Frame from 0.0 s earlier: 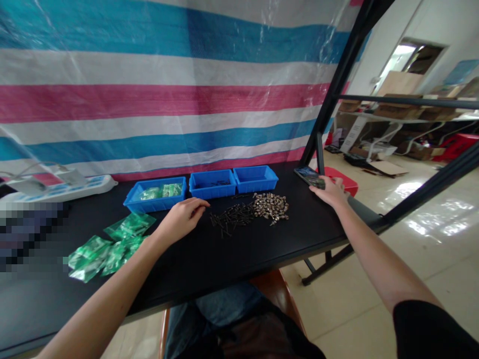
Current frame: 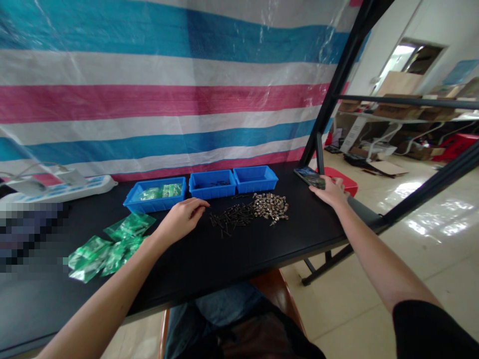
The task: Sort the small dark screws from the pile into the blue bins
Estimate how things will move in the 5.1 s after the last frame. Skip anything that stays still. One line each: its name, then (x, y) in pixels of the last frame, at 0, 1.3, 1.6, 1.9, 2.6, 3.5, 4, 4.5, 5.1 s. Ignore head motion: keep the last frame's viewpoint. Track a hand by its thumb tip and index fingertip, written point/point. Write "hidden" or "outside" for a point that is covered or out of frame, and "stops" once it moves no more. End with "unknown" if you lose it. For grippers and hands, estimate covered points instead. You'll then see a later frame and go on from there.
small dark screw: hidden (213, 185) (216, 190) (217, 191) (223, 185) (231, 179) hidden hidden hidden
left hand: (204, 207)/(210, 207) (214, 187)/(216, 193) (216, 194)/(217, 202) (216, 193)/(217, 201) (215, 198)/(215, 201) (207, 215)/(210, 216) (206, 206)/(209, 208) (210, 202)/(212, 200) (212, 204)/(213, 206)
right hand: (309, 185)/(319, 178) (214, 184)/(212, 184) (220, 193)/(216, 193) (219, 192)/(218, 194) (225, 184)/(224, 187) (232, 179)/(232, 183) (213, 201)/(212, 200) (217, 197)/(216, 201) (216, 194)/(217, 199)

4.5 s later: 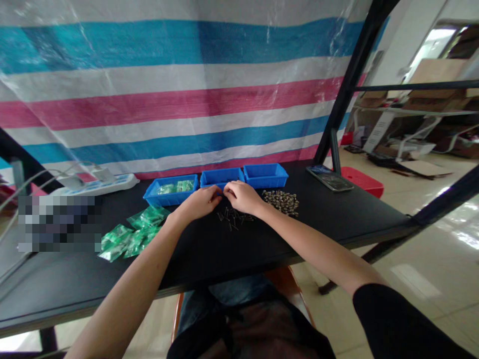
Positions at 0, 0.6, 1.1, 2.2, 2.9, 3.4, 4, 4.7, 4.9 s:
small dark screw: (223, 193) (223, 191) (222, 194) (224, 192) (223, 192) (224, 191) (223, 191) (230, 184) (238, 179)
left hand: (219, 197)/(221, 195) (221, 199)/(223, 202) (220, 200)/(221, 204) (218, 201)/(222, 203) (225, 210)/(220, 203) (202, 201)/(212, 201) (221, 199)/(221, 198) (224, 198)/(222, 198) (226, 205)/(223, 202)
right hand: (226, 192)/(225, 196) (225, 189)/(226, 195) (225, 194)/(223, 195) (225, 190)/(226, 195) (225, 190)/(226, 194) (225, 190)/(226, 194) (225, 190)/(226, 195) (231, 186)/(231, 190) (239, 178)/(240, 183)

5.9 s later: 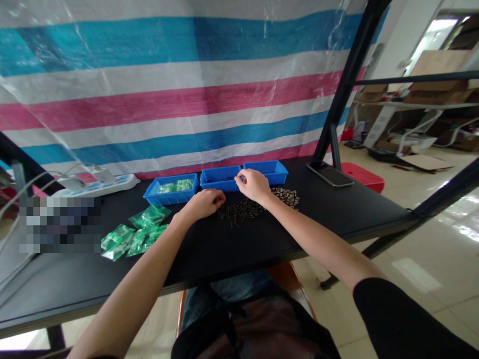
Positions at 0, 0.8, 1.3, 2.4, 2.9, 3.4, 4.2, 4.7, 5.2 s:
left hand: (220, 201)/(224, 202) (219, 206)/(225, 207) (214, 202)/(219, 203) (220, 198)/(221, 200) (220, 196)/(221, 201) (219, 196)/(221, 202) (217, 194)/(218, 200) (219, 193)/(219, 199) (221, 191)/(222, 190)
right hand: (236, 177)/(238, 180) (228, 185)/(230, 187) (224, 192)/(224, 194) stops

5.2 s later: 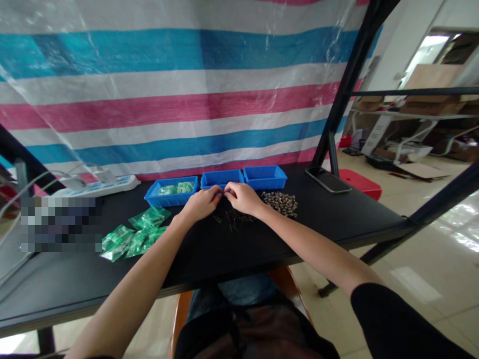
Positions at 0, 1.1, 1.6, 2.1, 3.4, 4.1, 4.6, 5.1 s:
small dark screw: (223, 192) (224, 192) (225, 192) (225, 192) (230, 185) (244, 176) hidden hidden
left hand: (221, 194)/(223, 194) (221, 195)/(222, 201) (224, 196)/(223, 198) (224, 197)/(224, 199) (224, 197)/(223, 198) (229, 207)/(231, 206) (230, 206)/(231, 207) (223, 207)/(226, 208)
right hand: (226, 193)/(225, 195) (227, 193)/(225, 194) (227, 191)/(227, 195) (227, 194)/(225, 194) (232, 183)/(232, 187) (247, 178)/(244, 178) (240, 179)/(239, 179) (222, 195)/(221, 200)

